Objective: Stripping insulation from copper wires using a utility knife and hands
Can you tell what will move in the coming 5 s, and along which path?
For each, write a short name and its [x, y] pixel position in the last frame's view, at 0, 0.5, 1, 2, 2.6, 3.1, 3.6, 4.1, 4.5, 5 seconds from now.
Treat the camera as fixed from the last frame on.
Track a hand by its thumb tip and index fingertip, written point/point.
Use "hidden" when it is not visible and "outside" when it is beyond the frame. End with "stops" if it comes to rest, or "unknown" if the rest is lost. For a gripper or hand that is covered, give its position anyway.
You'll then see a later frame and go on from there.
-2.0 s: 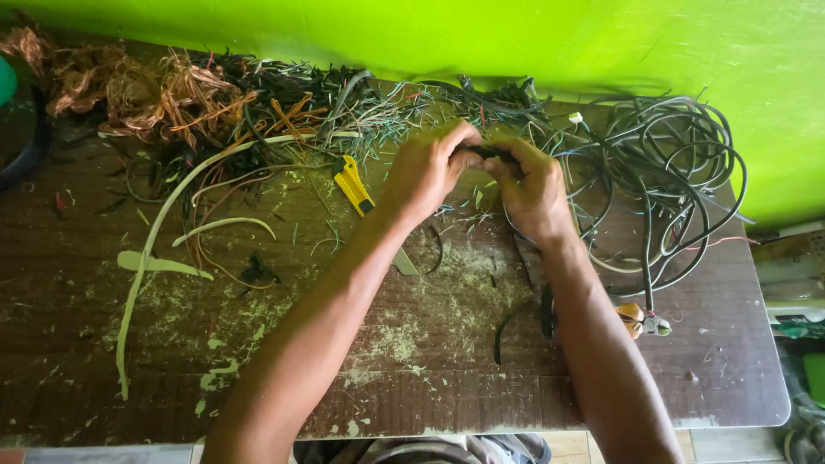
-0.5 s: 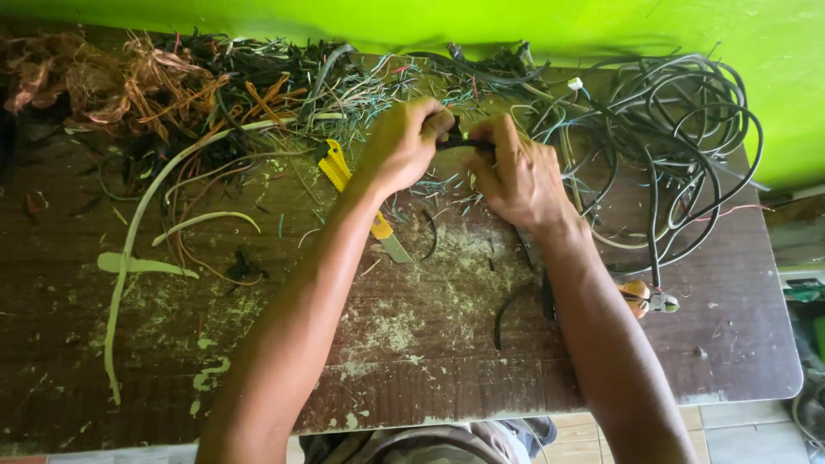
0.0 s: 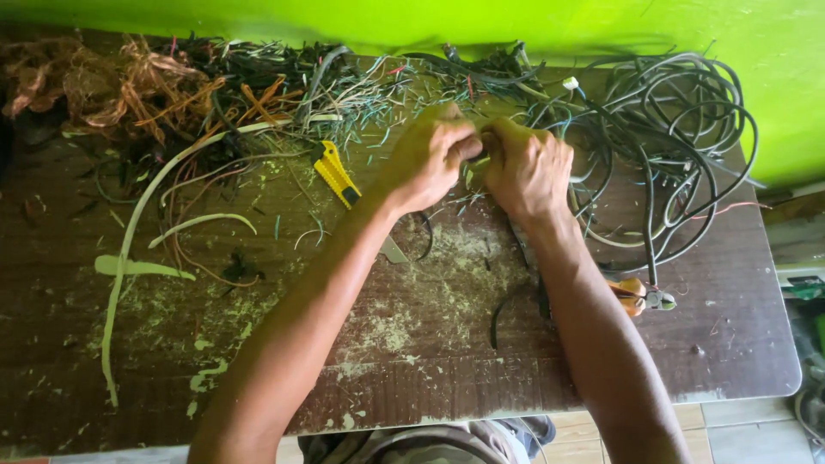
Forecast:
black cable sheath: [482, 142] [487, 129] [475, 131] [471, 134] [488, 128] [475, 132] [460, 124] [457, 133] [451, 136] [457, 131]
left hand: [470, 141]/[474, 151] [474, 142]/[483, 129] [458, 134]/[468, 115] [460, 118]/[462, 121] [469, 133]/[485, 120] [462, 134]/[461, 120] [451, 141]/[457, 115] [447, 123]/[450, 101] [444, 131]/[446, 118] [455, 130]/[455, 114]
right hand: [489, 138]/[495, 142] [500, 120]/[493, 128] [494, 138]/[479, 149] [484, 135]/[491, 157] [495, 120]/[478, 149] [491, 137]/[494, 171] [469, 132]/[473, 123] [465, 140]/[461, 134] stops

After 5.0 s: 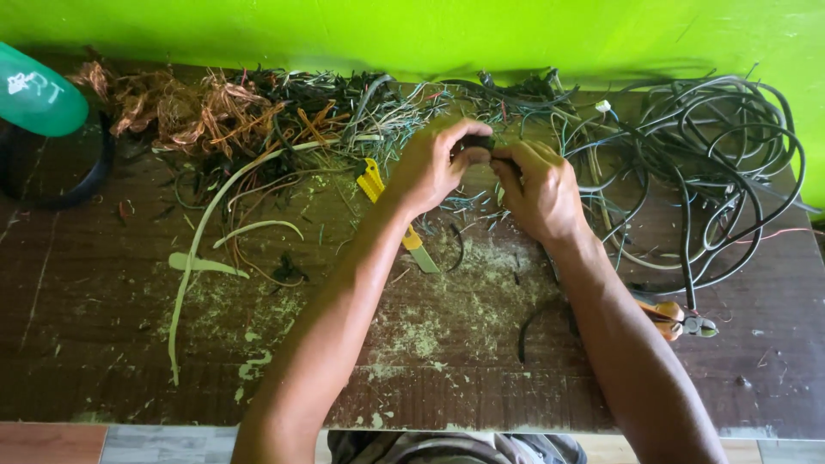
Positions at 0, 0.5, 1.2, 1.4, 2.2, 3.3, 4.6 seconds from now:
black cable sheath: [490, 151] [486, 152] [511, 153] [500, 151] [496, 146] [503, 146] [489, 150]
left hand: [487, 150]/[488, 136] [480, 144]/[478, 143] [493, 159]/[503, 157] [484, 156]/[495, 130] [492, 157]/[488, 120] [497, 155]/[507, 130] [485, 155]/[484, 154]
right hand: [498, 164]/[494, 156] [494, 163]/[493, 159] [510, 147]/[506, 155] [510, 152]/[504, 155] [505, 153]/[502, 151] [517, 146]/[518, 156] [485, 156]/[492, 159]

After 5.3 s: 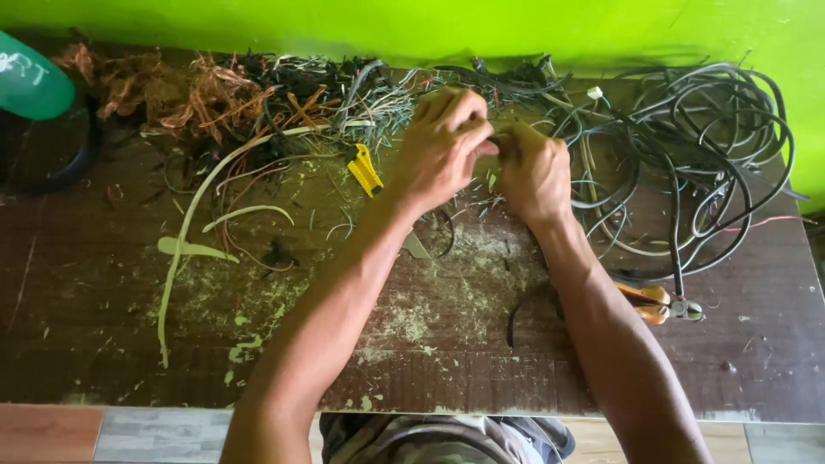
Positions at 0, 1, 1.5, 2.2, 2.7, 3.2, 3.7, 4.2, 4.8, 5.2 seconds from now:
black cable sheath: [496, 139] [498, 138] [497, 143] [469, 140] [480, 136] [491, 134] [480, 128] [481, 130] [459, 144] [476, 141]
left hand: [496, 136]/[480, 134] [474, 133]/[471, 136] [492, 133]/[495, 132] [471, 130]/[470, 133] [481, 120]/[474, 127] [487, 129]/[469, 137] [477, 131]/[472, 114] [468, 135]/[477, 129] [450, 140]/[448, 139] [450, 170]/[445, 170]
right hand: [507, 139]/[496, 134] [493, 147]/[500, 133] [502, 142]/[505, 141] [476, 145]/[482, 142] [484, 140]/[489, 140] [504, 126]/[497, 129] [501, 125]/[494, 126] [488, 135]/[484, 125] [472, 148]/[476, 150] [543, 123]/[542, 127]

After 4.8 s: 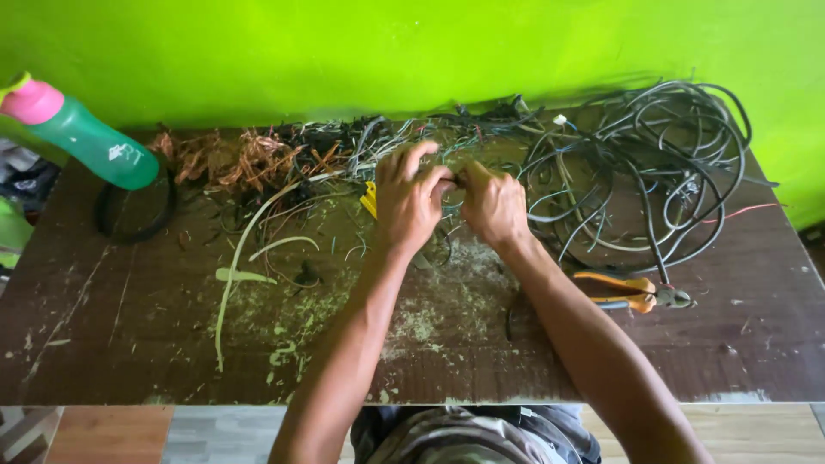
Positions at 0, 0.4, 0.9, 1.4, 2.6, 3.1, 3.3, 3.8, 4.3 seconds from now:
black cable sheath: [455, 180] [466, 175] [481, 166] [469, 174] [497, 159] hidden hidden hidden hidden
thin blue wire: hidden hidden [438, 167] [417, 151] hidden hidden [518, 239] [429, 213] [468, 170]
thin grey-brown wire: hidden hidden hidden [417, 147] hidden hidden hidden [436, 236] [467, 179]
left hand: [447, 178]/[444, 178] [451, 203]/[447, 203] [417, 167]/[431, 137] [387, 147]/[404, 136] [509, 174]/[508, 209] [510, 233]/[513, 271] [506, 269]/[504, 305] [434, 270]/[457, 279] [479, 226]/[490, 236]
right hand: [467, 183]/[471, 184] [514, 153]/[511, 155] [474, 166]/[472, 160] [459, 174]/[463, 166] [534, 45]/[528, 79] unknown

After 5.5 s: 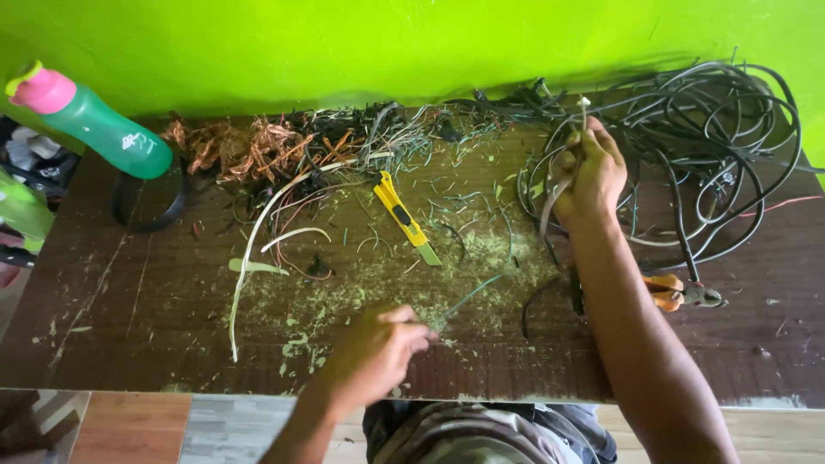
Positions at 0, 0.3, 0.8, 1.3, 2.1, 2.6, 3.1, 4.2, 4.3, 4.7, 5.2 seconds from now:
yellow utility knife: [405, 219] [405, 219] [416, 201] [461, 140] [393, 134] [383, 124] [409, 127] [455, 142] [456, 140] [476, 139] [474, 132]
thin blue wire: [470, 296] [453, 332] stops
thin grey-brown wire: [556, 191] [561, 188] [506, 189] [485, 184] [442, 194] [466, 163] [432, 187] [504, 244] [507, 244] [518, 241] [497, 171]
left hand: [422, 336]/[428, 340] [415, 271]/[423, 273] [400, 194]/[410, 184] [479, 146]/[472, 147] [412, 131]/[421, 155] [411, 117]/[425, 125] [433, 130]/[436, 133] [474, 143]/[459, 149] [472, 140]/[461, 141] [485, 165]/[470, 151] [461, 150]/[469, 140]
right hand: [590, 130]/[587, 119] [562, 131]/[546, 124] [509, 168]/[499, 151] [480, 184]/[469, 174] [494, 165]/[482, 196] [477, 184]/[480, 179] [452, 226]/[451, 245] [501, 170]/[485, 162] [509, 165]/[493, 155] [523, 156]/[504, 152] [503, 163]/[489, 157]

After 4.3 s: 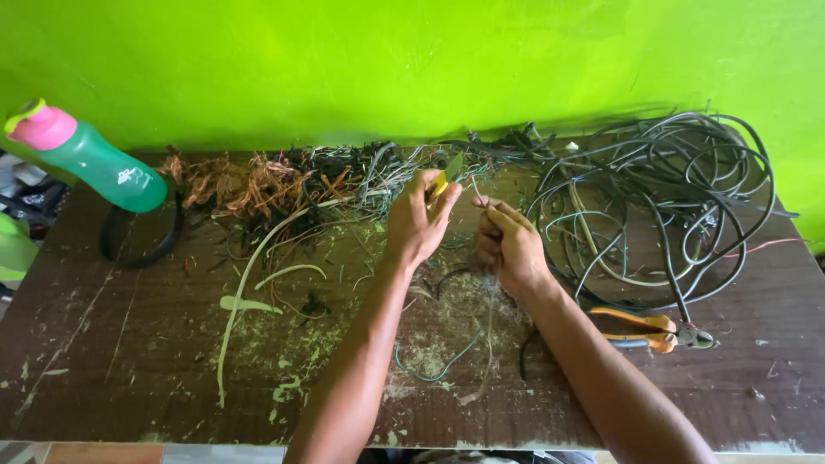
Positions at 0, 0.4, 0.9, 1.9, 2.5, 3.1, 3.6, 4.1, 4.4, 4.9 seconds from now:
yellow utility knife: [441, 184] [459, 184] [457, 177] [433, 179] [452, 203] [459, 196] [463, 196] [457, 203] stops
thin grey-brown wire: [491, 284] [502, 281] [480, 213] [460, 228] [480, 245] [486, 243] [493, 250] [492, 252] [487, 247] [485, 247]
left hand: [456, 185]/[445, 185] [468, 208]/[453, 194] [444, 193]/[452, 183] [442, 188]/[435, 183] [448, 214]/[444, 207] [442, 214]/[452, 191] [442, 207]/[457, 193] [438, 208]/[443, 212] [439, 207]/[439, 214] [453, 211]/[440, 221]
right hand: [491, 208]/[475, 198] [504, 199]/[486, 195] [485, 206]/[472, 200] [465, 217]/[450, 200] [473, 208]/[466, 208] [484, 196]/[476, 205] [487, 194]/[480, 203] [484, 197]/[478, 202] [482, 205]/[473, 198] [478, 208]/[468, 198]

